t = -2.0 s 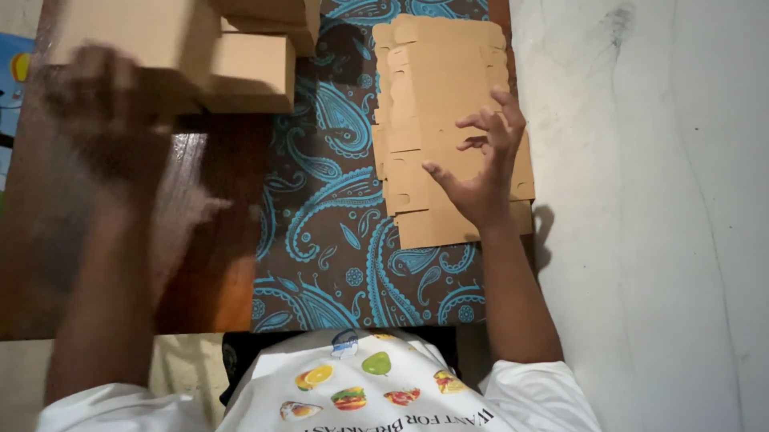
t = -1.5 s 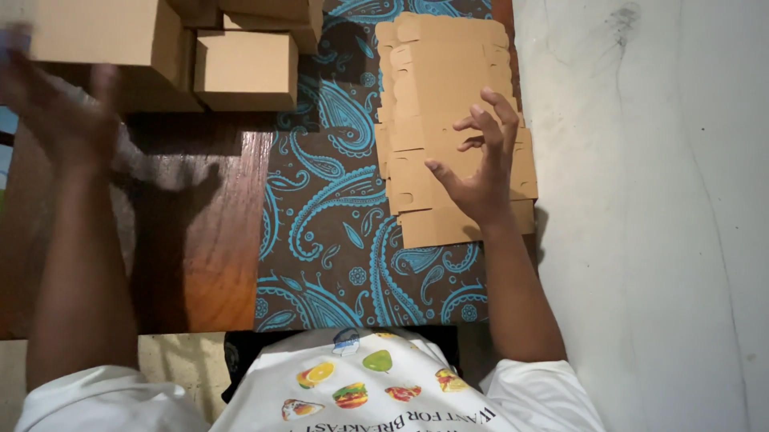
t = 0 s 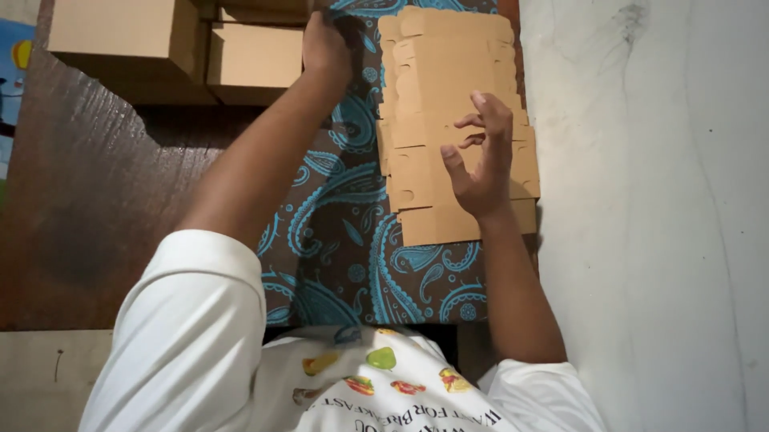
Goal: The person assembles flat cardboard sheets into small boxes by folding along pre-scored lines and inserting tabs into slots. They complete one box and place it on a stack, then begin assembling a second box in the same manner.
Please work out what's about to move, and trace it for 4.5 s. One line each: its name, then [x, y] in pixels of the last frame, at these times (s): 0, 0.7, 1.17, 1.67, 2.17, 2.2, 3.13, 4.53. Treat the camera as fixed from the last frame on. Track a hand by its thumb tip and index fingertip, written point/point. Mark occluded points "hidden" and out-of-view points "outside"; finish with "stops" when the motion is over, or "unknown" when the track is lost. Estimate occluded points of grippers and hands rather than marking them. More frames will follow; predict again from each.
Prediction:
die-cut cardboard box blank: [459, 127] [459, 127] [457, 134] [456, 131] [462, 110] [464, 110] [397, 175] [371, 196]
left hand: [346, 73]/[338, 56] [382, 111]/[376, 103] [371, 159]/[376, 133] [370, 160]/[373, 134] [397, 191]/[402, 173] [399, 196]/[407, 172] [304, 102]/[345, 102] [334, 110]/[349, 99]
right hand: [449, 144]/[475, 101] [419, 214]/[411, 147] [424, 248]/[386, 184] [426, 229]/[399, 189] [484, 147]/[476, 141] [495, 143]/[486, 138] [500, 216]/[496, 204] [420, 111]/[416, 94]

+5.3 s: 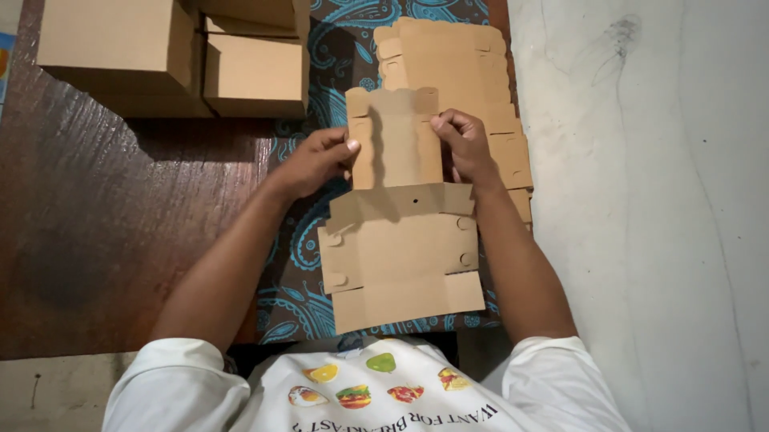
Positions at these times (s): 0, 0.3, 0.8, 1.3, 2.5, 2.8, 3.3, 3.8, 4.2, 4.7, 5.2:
die-cut cardboard box blank: [396, 209] [393, 203] [392, 173] [391, 157] [398, 115] [395, 115] [402, 107] [412, 91] [402, 90] [398, 96] [400, 129]
left hand: [358, 142]/[355, 149] [356, 137]/[351, 150] [348, 140]/[352, 147] [356, 138]/[354, 150] [354, 136]/[354, 148] [357, 137]/[356, 152] [341, 122]/[365, 145] [353, 144]/[358, 150] [358, 159]/[356, 175] [369, 187]/[352, 175] [354, 204]/[340, 209]
right hand: [432, 118]/[437, 131] [430, 128]/[438, 140] [435, 127]/[445, 139] [436, 127]/[438, 134] [437, 120]/[440, 133] [427, 132]/[435, 145] [435, 125]/[444, 137] [445, 103]/[426, 135] [457, 133]/[464, 119] [421, 180]/[425, 148] [437, 199]/[436, 196]

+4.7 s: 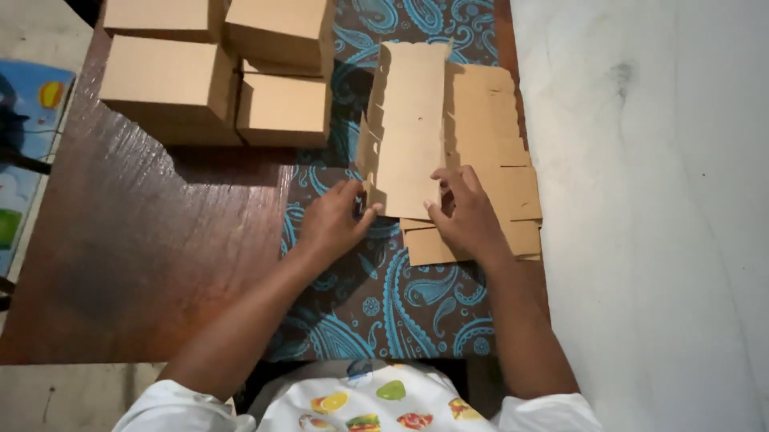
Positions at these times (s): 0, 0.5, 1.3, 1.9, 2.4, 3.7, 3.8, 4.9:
die-cut cardboard box blank: [408, 130] [410, 159] [407, 191] [410, 196] [409, 193] [402, 212] [403, 209] [398, 204]
left hand: [379, 212]/[363, 201] [364, 228]/[351, 232] [426, 110]/[433, 89] [418, 108]/[421, 104] [429, 102]/[436, 98] [432, 150]/[443, 128] [434, 156]/[444, 130] [368, 131]/[376, 111]
right hand: [428, 207]/[433, 177] [444, 225]/[443, 222] [435, 143]/[431, 129] [448, 135]/[445, 128] [456, 132]/[449, 123] [446, 129]/[452, 117] [448, 129]/[453, 120] [453, 138]/[447, 124]

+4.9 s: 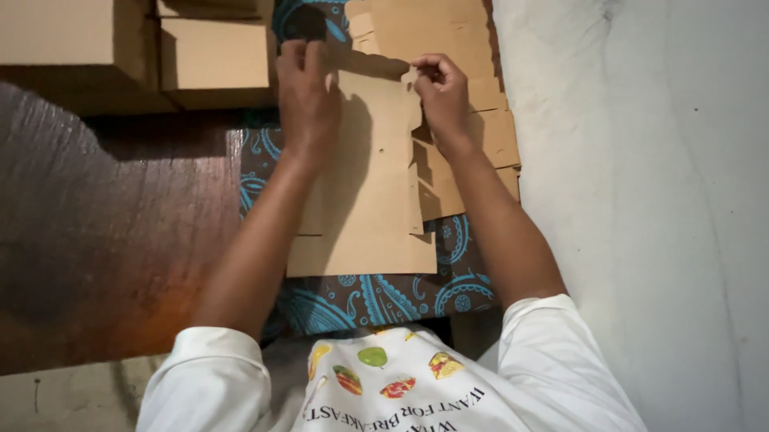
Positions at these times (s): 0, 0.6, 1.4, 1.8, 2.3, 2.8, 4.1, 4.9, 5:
die-cut cardboard box blank: [365, 163] [373, 169] [375, 185] [380, 188] [385, 185] [380, 186] [364, 133] stops
left hand: [322, 81]/[327, 54] [325, 93]/[326, 77] [327, 90]/[332, 77] [335, 91]/[338, 76] [336, 91]/[339, 76] [336, 92]/[337, 73] [349, 36]/[331, 12] [407, 135]/[413, 107] [408, 139]/[415, 114]
right hand: [421, 82]/[413, 66] [376, 95]/[347, 54] [360, 92]/[338, 75] [361, 86]/[347, 68] [364, 87]/[349, 75] [357, 90]/[350, 76] [446, 68]/[440, 47] [431, 134]/[425, 114] [431, 130]/[426, 115]

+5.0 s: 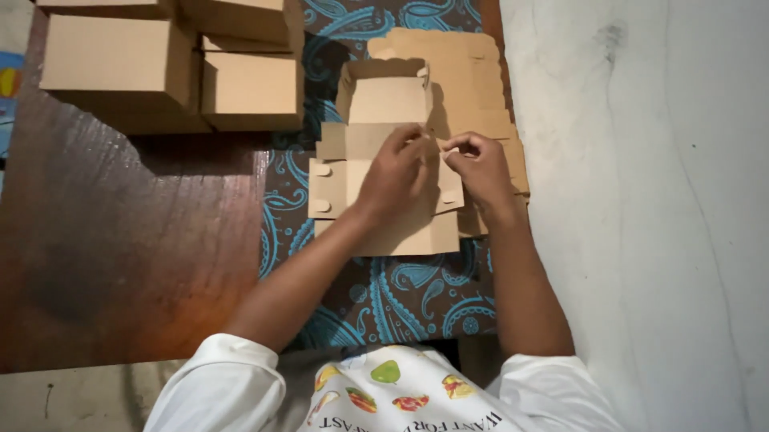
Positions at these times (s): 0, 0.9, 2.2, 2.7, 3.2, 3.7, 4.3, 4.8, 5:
die-cut cardboard box blank: [384, 158] [389, 162] [389, 163] [389, 162] [399, 156] [402, 150] [417, 155] [419, 152] [422, 149]
left hand: [422, 165]/[429, 142] [437, 182]/[443, 157] [429, 173]/[438, 150] [429, 173]/[435, 149] [414, 168]/[425, 148] [349, 158]/[347, 147] [358, 173]/[361, 151] [362, 152]/[353, 150] [369, 147]/[359, 144]
right hand: [444, 157]/[440, 144] [438, 145]/[444, 136] [436, 146]/[442, 134] [443, 153]/[447, 140] [442, 152]/[449, 145] [457, 146]/[457, 145] [367, 183]/[371, 157] [376, 173]/[383, 155] [376, 170]/[383, 149]

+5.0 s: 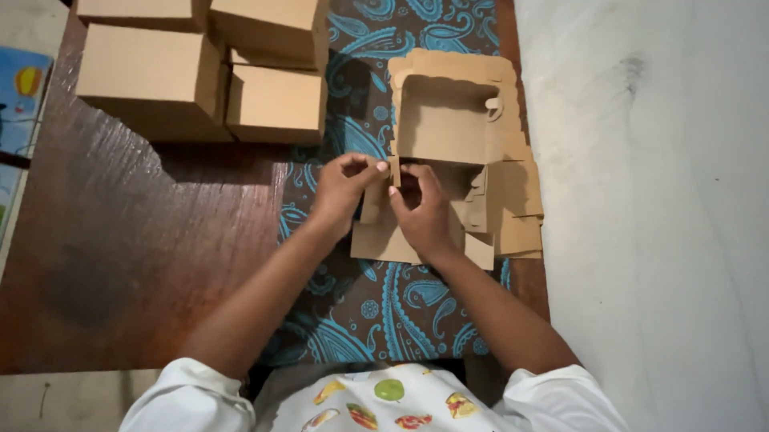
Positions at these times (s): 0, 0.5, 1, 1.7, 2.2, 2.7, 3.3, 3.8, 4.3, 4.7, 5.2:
left hand: [385, 166]/[375, 163] [380, 170]/[371, 166] [382, 171]/[372, 168] [386, 173]/[376, 171] [384, 170]/[372, 167] [388, 174]/[375, 166] [391, 175]/[375, 167] [387, 174]/[374, 166] [385, 169]/[374, 162] [392, 179]/[385, 164] [394, 184]/[387, 171]

